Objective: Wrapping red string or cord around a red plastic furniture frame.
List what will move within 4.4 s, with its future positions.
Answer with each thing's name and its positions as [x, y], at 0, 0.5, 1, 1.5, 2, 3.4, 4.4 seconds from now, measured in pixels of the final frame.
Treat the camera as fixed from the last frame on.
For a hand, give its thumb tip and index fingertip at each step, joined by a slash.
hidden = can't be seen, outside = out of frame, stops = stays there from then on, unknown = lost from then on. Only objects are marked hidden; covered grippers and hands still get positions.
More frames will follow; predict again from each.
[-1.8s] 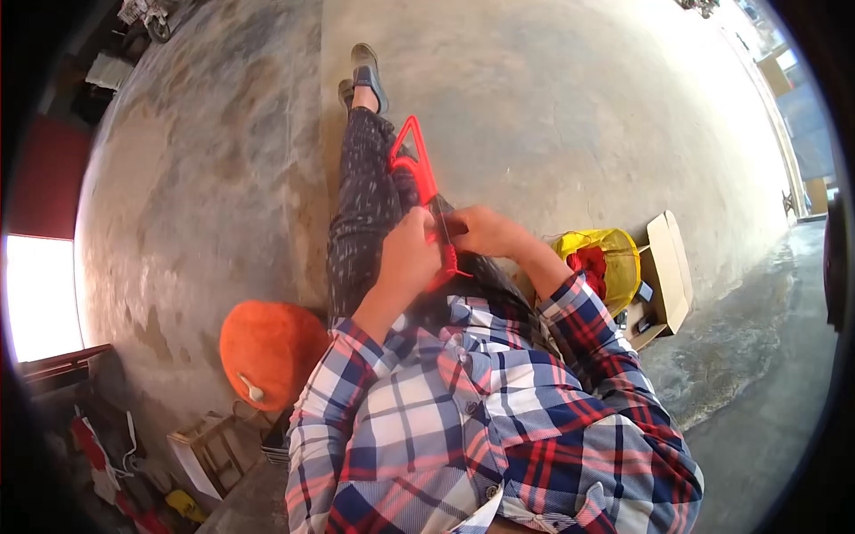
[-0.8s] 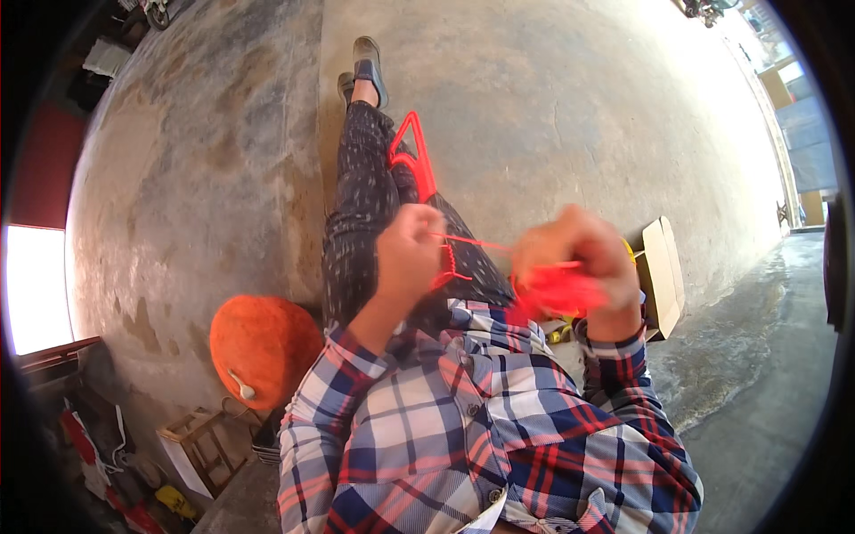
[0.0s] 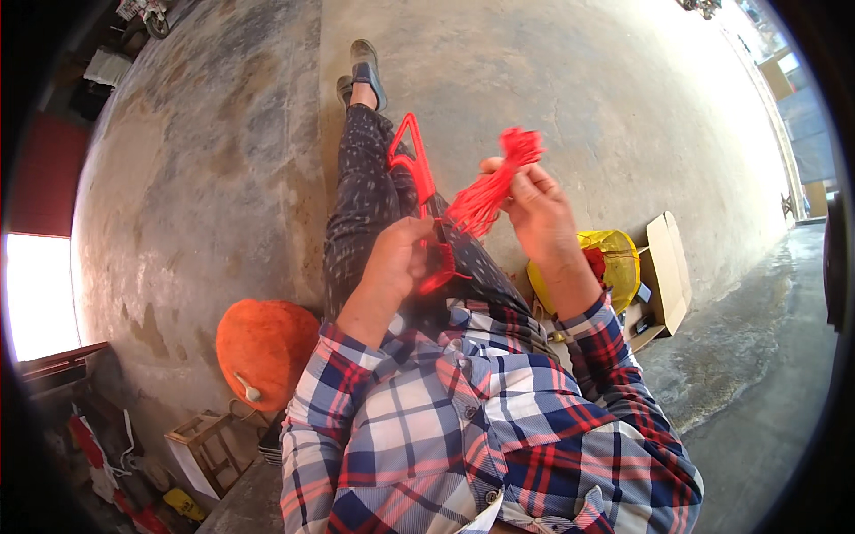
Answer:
bundle of red string: [497, 184] [678, 224] [400, 220] [490, 206] [554, 212] [454, 236] [475, 271]
red plastic furniture frame: [426, 200] [425, 200] [426, 199] [424, 199] [444, 206] [432, 200] [432, 200]
left hand: [422, 212]/[426, 229] [434, 232]/[432, 233] [386, 206]/[388, 193] [424, 230]/[414, 210] [449, 258]/[445, 220] [440, 204]/[448, 224] [481, 254]/[487, 235]
right hand: [506, 180]/[494, 176] [689, 207]/[680, 203] [505, 198]/[475, 195] [500, 204]/[503, 203] [544, 213]/[544, 183] [465, 246]/[459, 221] [494, 266]/[458, 295]

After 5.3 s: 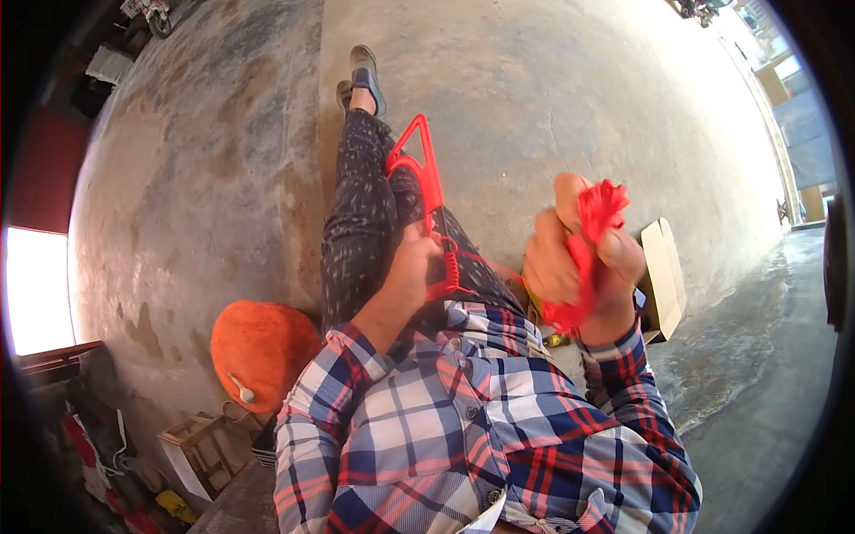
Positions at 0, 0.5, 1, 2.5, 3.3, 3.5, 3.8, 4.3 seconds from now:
bundle of red string: [585, 254] [640, 286] [425, 243] [421, 256] [617, 311] [737, 349] [497, 246] [477, 203]
left hand: [435, 248]/[437, 224] [449, 237]/[443, 218] [412, 220]/[419, 227] [405, 241]/[420, 231] [437, 245]/[440, 220] [447, 246]/[443, 203] [411, 225]/[410, 233] [434, 201]/[439, 222]
right hand: [619, 251]/[583, 230] [641, 294]/[647, 209] [453, 244]/[449, 224] [475, 222]/[468, 221] [660, 323]/[589, 262] [754, 334]/[753, 318] [504, 253]/[497, 241] [500, 207]/[488, 181]

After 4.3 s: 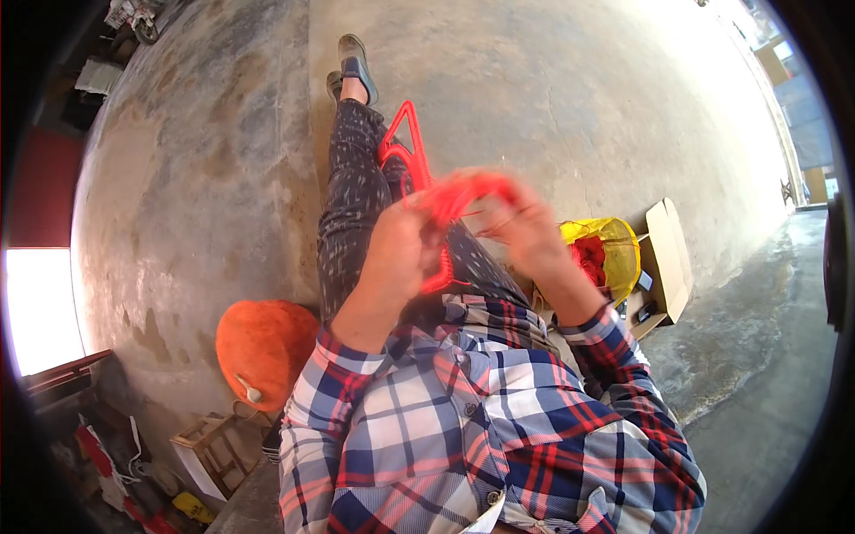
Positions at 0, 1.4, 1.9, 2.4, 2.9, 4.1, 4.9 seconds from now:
bundle of red string: [468, 194] [425, 259] [480, 214] [494, 234] [483, 242] [641, 292] [525, 230]
left hand: [424, 193]/[430, 215] [401, 252]/[404, 246] [426, 233]/[420, 225] [435, 242]/[436, 239] [438, 236]/[429, 210] [426, 238]/[423, 202] [417, 215]/[411, 218]
right hand: [492, 197]/[478, 169] [449, 246]/[447, 237] [486, 218]/[483, 209] [488, 223]/[477, 212] [465, 240]/[463, 243] [614, 327]/[618, 302] [533, 246]/[518, 225]

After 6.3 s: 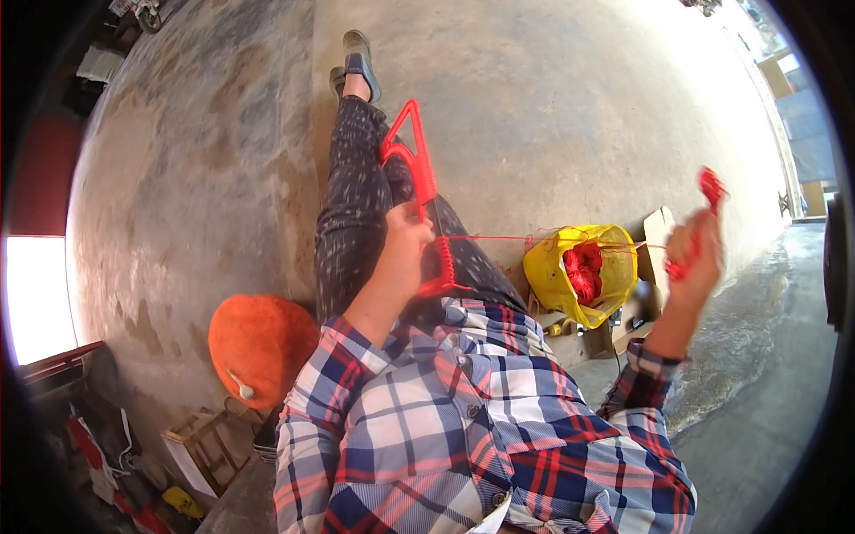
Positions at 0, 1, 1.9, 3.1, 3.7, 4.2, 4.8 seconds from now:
bundle of red string: [697, 224] [438, 229] [735, 411] [581, 168] [586, 220] [453, 231] [506, 227]
left hand: [430, 233]/[418, 206] [424, 234]/[423, 223] [436, 231]/[436, 207] [425, 203]/[427, 208] [433, 229]/[432, 205] [433, 211]/[438, 220] [428, 235]/[423, 216]
right hand: [704, 221]/[690, 226] [447, 238]/[441, 220] [776, 385]/[773, 335] [599, 150]/[573, 147] [584, 208]/[581, 213] [436, 252]/[440, 262] [491, 226]/[484, 240]

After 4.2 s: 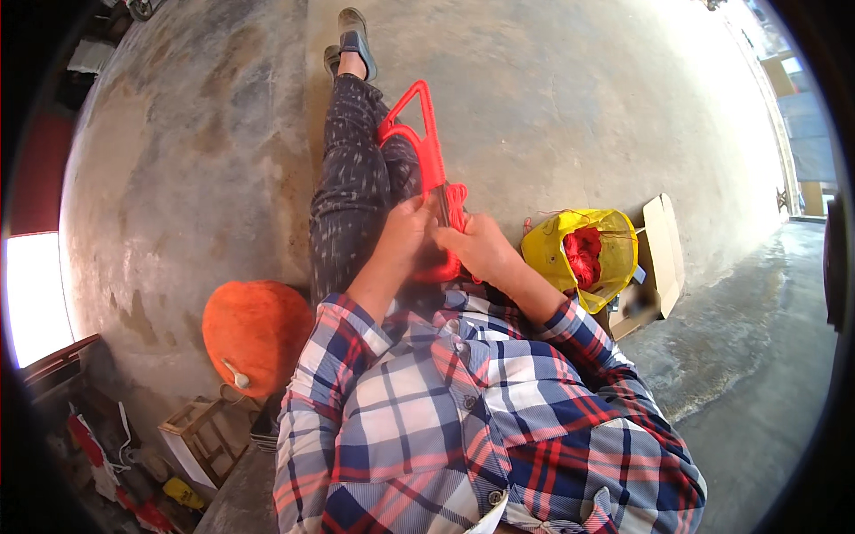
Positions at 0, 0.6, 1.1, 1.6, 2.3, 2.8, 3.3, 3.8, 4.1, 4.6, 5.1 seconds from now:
bundle of red string: [457, 214] [511, 211] [388, 185] [442, 210] [608, 319] [463, 225] [473, 176] [759, 235] [476, 206] [527, 209] [404, 193]
left hand: [436, 193]/[441, 202] [431, 217]/[425, 197] [399, 179]/[407, 159] [426, 218]/[429, 204] [435, 217]/[436, 185] [409, 203]/[406, 209] [423, 176]/[433, 190] [416, 186]/[413, 176] [425, 202]/[430, 181] [433, 206]/[430, 190] [396, 174]/[399, 149]
right hand: [438, 235]/[442, 245] [496, 209]/[488, 223] [486, 203]/[466, 224] [450, 218]/[444, 210] [637, 356]/[603, 318] [478, 224]/[474, 211] [480, 193]/[474, 172] [769, 219]/[758, 208] [473, 197]/[456, 196] [517, 201]/[506, 206] [482, 189]/[461, 208]

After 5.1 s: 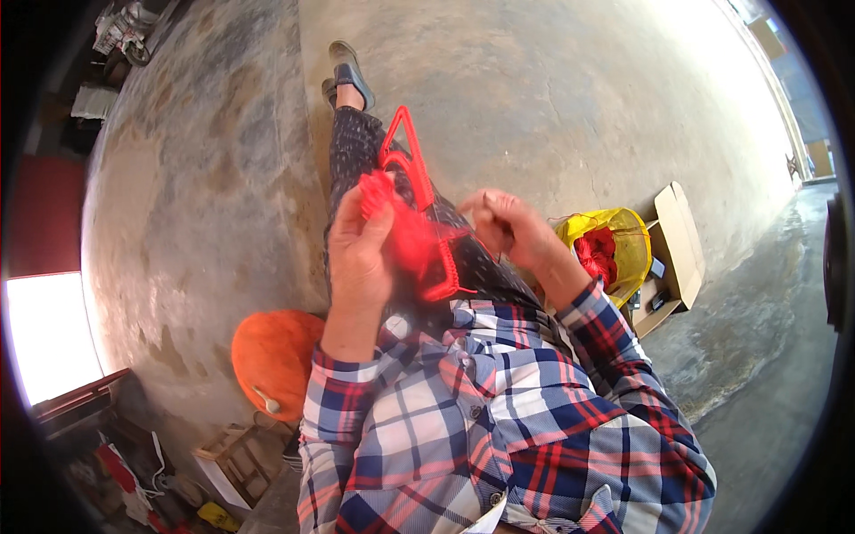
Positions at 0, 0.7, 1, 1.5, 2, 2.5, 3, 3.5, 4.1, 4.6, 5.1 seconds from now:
bundle of red string: [398, 224] [599, 203] [600, 216] [509, 287] [497, 250] [440, 235] [734, 235] [503, 267] [442, 243] [631, 289] [736, 342]
red plastic furniture frame: [423, 202] [426, 202] [443, 206] [439, 206] [428, 203] [428, 203] [436, 202] [428, 204] [428, 204] [428, 206] [433, 194]
left hand: [388, 207]/[389, 182] [426, 228]/[427, 208] [451, 249]/[452, 218] [442, 248]/[448, 217] [419, 216]/[419, 222] [414, 207]/[422, 216] [443, 232]/[431, 205] [493, 263]/[497, 236] [427, 243]/[425, 237] [441, 240]/[447, 222] [442, 238]/[438, 203]
right hand: [478, 208]/[460, 229] [629, 190]/[630, 195] [586, 190]/[588, 179] [488, 294]/[486, 278] [510, 254]/[498, 243] [464, 235]/[455, 208] [759, 235]/[739, 235] [524, 236]/[499, 260] [454, 242]/[450, 235] [675, 191]/[644, 207] [779, 331]/[752, 261]

